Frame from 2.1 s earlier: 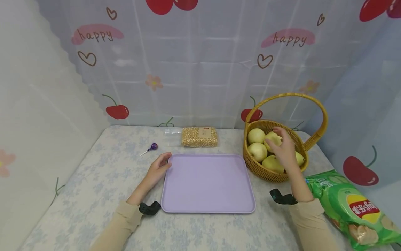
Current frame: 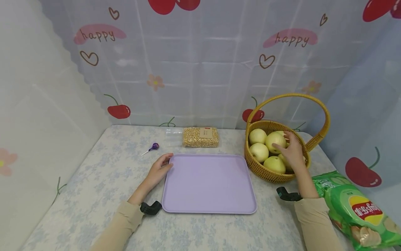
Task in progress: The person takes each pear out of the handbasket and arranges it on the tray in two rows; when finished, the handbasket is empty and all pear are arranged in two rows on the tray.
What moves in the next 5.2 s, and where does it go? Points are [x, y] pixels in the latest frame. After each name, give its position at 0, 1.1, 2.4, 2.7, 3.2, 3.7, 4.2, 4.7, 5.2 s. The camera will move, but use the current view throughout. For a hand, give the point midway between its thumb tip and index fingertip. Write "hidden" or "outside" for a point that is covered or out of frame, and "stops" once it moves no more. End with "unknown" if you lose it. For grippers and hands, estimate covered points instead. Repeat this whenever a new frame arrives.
pale yellow pear: [276, 143] [277, 140] [238, 146] [218, 153] [190, 161] [188, 162] stops
right hand: [281, 137] [282, 135] [240, 143] [219, 151] [191, 158] [190, 160] [189, 160] [189, 158] [187, 156]

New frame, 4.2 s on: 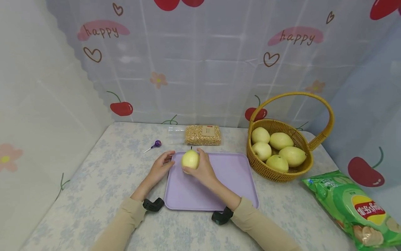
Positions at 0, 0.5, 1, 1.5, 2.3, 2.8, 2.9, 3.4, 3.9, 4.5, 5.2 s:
right hand: [192, 158] [191, 156] [189, 154] [192, 151] [218, 142] [252, 136] [258, 135] [272, 133] [274, 133] [272, 135] [268, 140]

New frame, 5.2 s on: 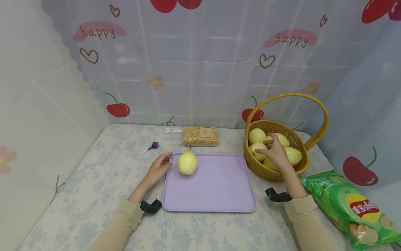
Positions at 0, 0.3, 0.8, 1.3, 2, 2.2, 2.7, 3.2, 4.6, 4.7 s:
pale yellow pear: [258, 151] [259, 152] [258, 151] [259, 149] [262, 142] [261, 140] [247, 143] [230, 152] [212, 164] [212, 164]
right hand: [264, 141] [263, 142] [261, 143] [262, 141] [266, 134] [264, 133] [251, 136] [233, 144] [214, 159] [213, 159]

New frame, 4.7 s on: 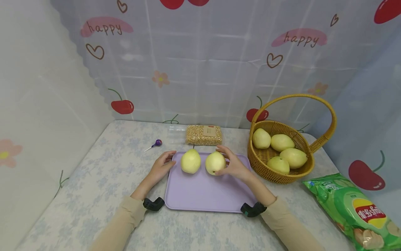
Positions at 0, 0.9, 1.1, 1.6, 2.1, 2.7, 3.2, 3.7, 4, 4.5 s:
right hand: [217, 158] [217, 158] [217, 158] [220, 152] [237, 143] [269, 143] [283, 146] [284, 146] [284, 147] [284, 150]

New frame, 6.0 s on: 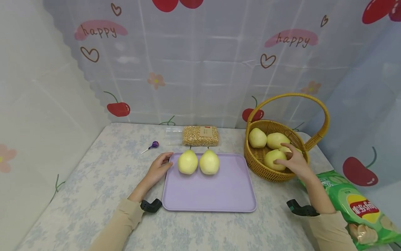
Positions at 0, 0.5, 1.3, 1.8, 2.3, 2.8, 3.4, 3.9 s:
pale yellow pear: [275, 160] [275, 151] [251, 156] [236, 160] [234, 164] stops
right hand: [279, 151] [283, 141] [256, 145] [241, 148] [237, 153] stops

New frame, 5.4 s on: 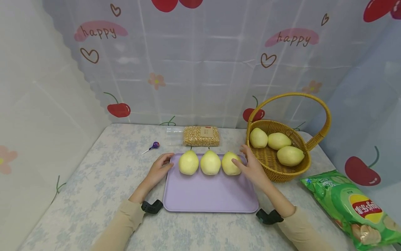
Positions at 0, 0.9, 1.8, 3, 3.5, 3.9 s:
right hand: [239, 151] [282, 134] [298, 136] [298, 140] [290, 145] [285, 146]

